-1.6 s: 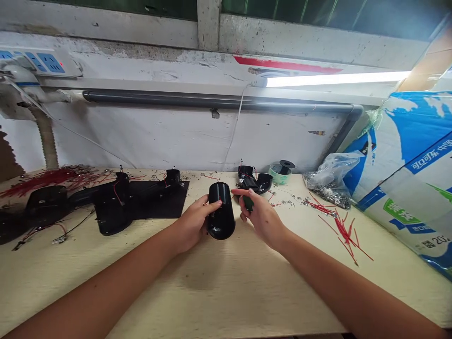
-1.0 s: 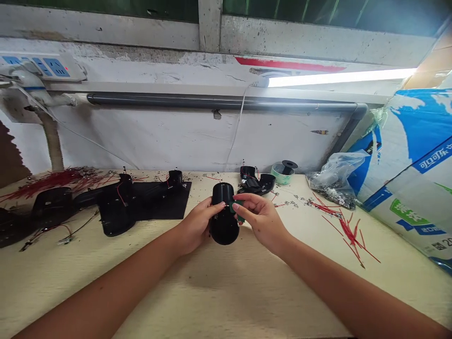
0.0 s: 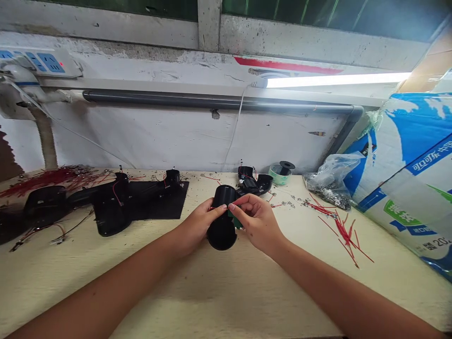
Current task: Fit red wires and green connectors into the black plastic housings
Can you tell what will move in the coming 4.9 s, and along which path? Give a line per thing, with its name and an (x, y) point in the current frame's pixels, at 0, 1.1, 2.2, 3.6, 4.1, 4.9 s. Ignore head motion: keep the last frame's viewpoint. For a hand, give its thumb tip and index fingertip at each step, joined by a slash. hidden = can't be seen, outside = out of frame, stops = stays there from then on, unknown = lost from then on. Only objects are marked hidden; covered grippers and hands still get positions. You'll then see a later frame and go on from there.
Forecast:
black plastic housing: (222, 218) (221, 222) (220, 223) hidden (215, 205) (214, 204)
right hand: (230, 204)/(234, 209) (226, 208)/(235, 215) (224, 209)/(235, 215) (237, 207)/(241, 211) (235, 200)/(240, 210) (226, 213)/(225, 208)

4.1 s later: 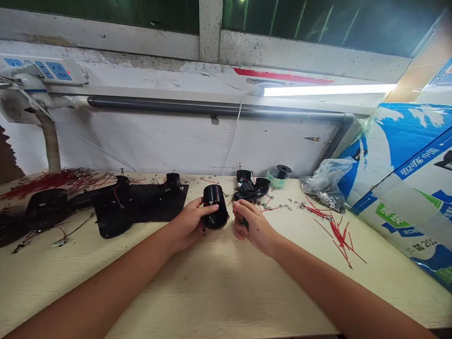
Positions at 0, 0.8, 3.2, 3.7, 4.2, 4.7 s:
left hand: (222, 205)/(221, 201) (210, 201)/(211, 204) (206, 195)/(212, 193) (212, 202)/(214, 197) (214, 207)/(214, 201) (212, 208)/(214, 205)
right hand: (234, 202)/(238, 213) (225, 215)/(224, 211) unknown

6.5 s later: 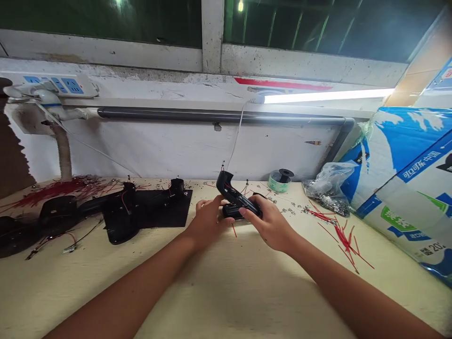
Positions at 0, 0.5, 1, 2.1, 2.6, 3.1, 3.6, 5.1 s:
black plastic housing with red wire: (237, 198) (225, 215) (237, 203) (246, 236) (232, 248) (231, 245) (232, 240) (228, 260)
black plastic housing with red wire: (234, 211) (239, 200) (208, 192) (215, 191) stops
small green connector piece: hidden hidden hidden hidden (261, 226) (263, 226) (269, 217) (244, 230)
left hand: (236, 218)/(234, 200) (228, 209)/(229, 199) (208, 196)/(204, 190) (212, 203)/(221, 206) (245, 237)/(243, 234) (239, 224)/(235, 229) (239, 220)/(236, 223) (245, 236)/(242, 241)
right hand: (242, 208)/(246, 209) (236, 230)/(235, 217) (246, 221)/(247, 208) (264, 243)/(252, 228) (249, 238)/(236, 216) (246, 235)/(240, 215) (263, 211)/(249, 204) (238, 231)/(246, 240)

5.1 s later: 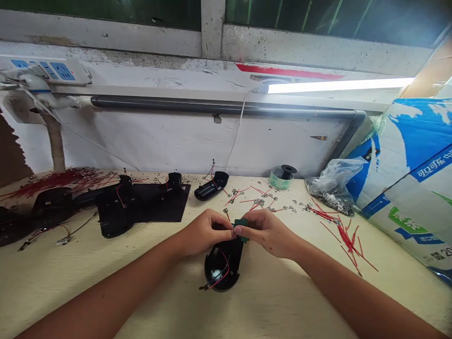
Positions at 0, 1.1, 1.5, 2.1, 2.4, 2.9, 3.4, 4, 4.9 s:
black plastic housing with red wire: (223, 259) (223, 256) (224, 255) (223, 257) (230, 253) (237, 245) (237, 246) (236, 234) (239, 231)
small green connector piece: (242, 228) (242, 222) (265, 207) (257, 228) (254, 225) (256, 229) (256, 229) (258, 219) (260, 209)
left hand: (242, 235)/(238, 240) (241, 232)/(236, 238) (239, 230)/(234, 236) (238, 230)/(232, 233) (237, 226)/(230, 229) (220, 213)/(239, 205) (226, 222)/(239, 219) (226, 217)/(235, 217) (231, 219)/(236, 225)
right hand: (235, 229)/(243, 238) (237, 219)/(242, 230) (253, 205)/(253, 207) (243, 253)/(243, 225) (240, 227)/(238, 214) (238, 214)/(232, 212) (239, 215)/(236, 212) (243, 207)/(241, 201) (244, 204)/(241, 200)

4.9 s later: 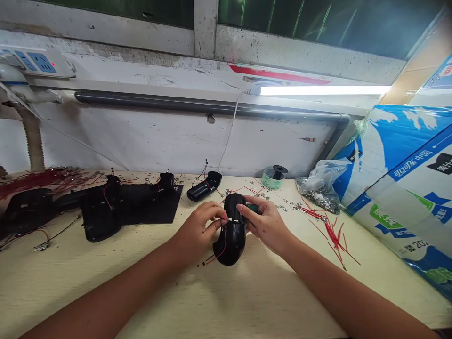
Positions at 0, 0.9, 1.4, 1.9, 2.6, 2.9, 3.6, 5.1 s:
black plastic housing with red wire: (231, 231) (233, 242) (232, 244) (233, 242) (232, 243) (232, 243) (232, 238) (232, 237)
left hand: (223, 220)/(228, 225) (227, 228)/(226, 234) (226, 228)/(227, 232) (228, 227)/(226, 232) (222, 232)/(229, 235) (222, 233)/(228, 236) (223, 228)/(233, 232) (225, 226)/(226, 232)
right hand: (236, 204)/(233, 201) (232, 212)/(229, 213) (230, 214)/(229, 219) (230, 212)/(230, 213) (229, 213)/(228, 217) (229, 213)/(228, 216) (232, 210)/(232, 211) (232, 209)/(231, 210)

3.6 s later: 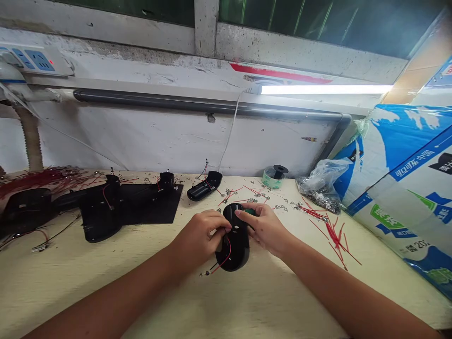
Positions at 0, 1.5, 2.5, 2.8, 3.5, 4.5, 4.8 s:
black plastic housing with red wire: (233, 238) (233, 237) (233, 236) (232, 230) (230, 224) (231, 228) (218, 220)
small green connector piece: (249, 213) (248, 212) (250, 211) (250, 221) (241, 223) (237, 230) (244, 209)
left hand: (224, 228)/(234, 232) (226, 226)/(227, 233) (228, 224)/(227, 225) (229, 212)/(233, 213) (228, 215)/(230, 217) (229, 218)/(232, 216) (219, 208)/(227, 208)
right hand: (233, 210)/(233, 211) (233, 209)/(232, 210) (234, 207)/(232, 207) (235, 204)/(232, 205) (235, 211)/(236, 207) (228, 217)/(230, 217) (241, 203)/(240, 195)

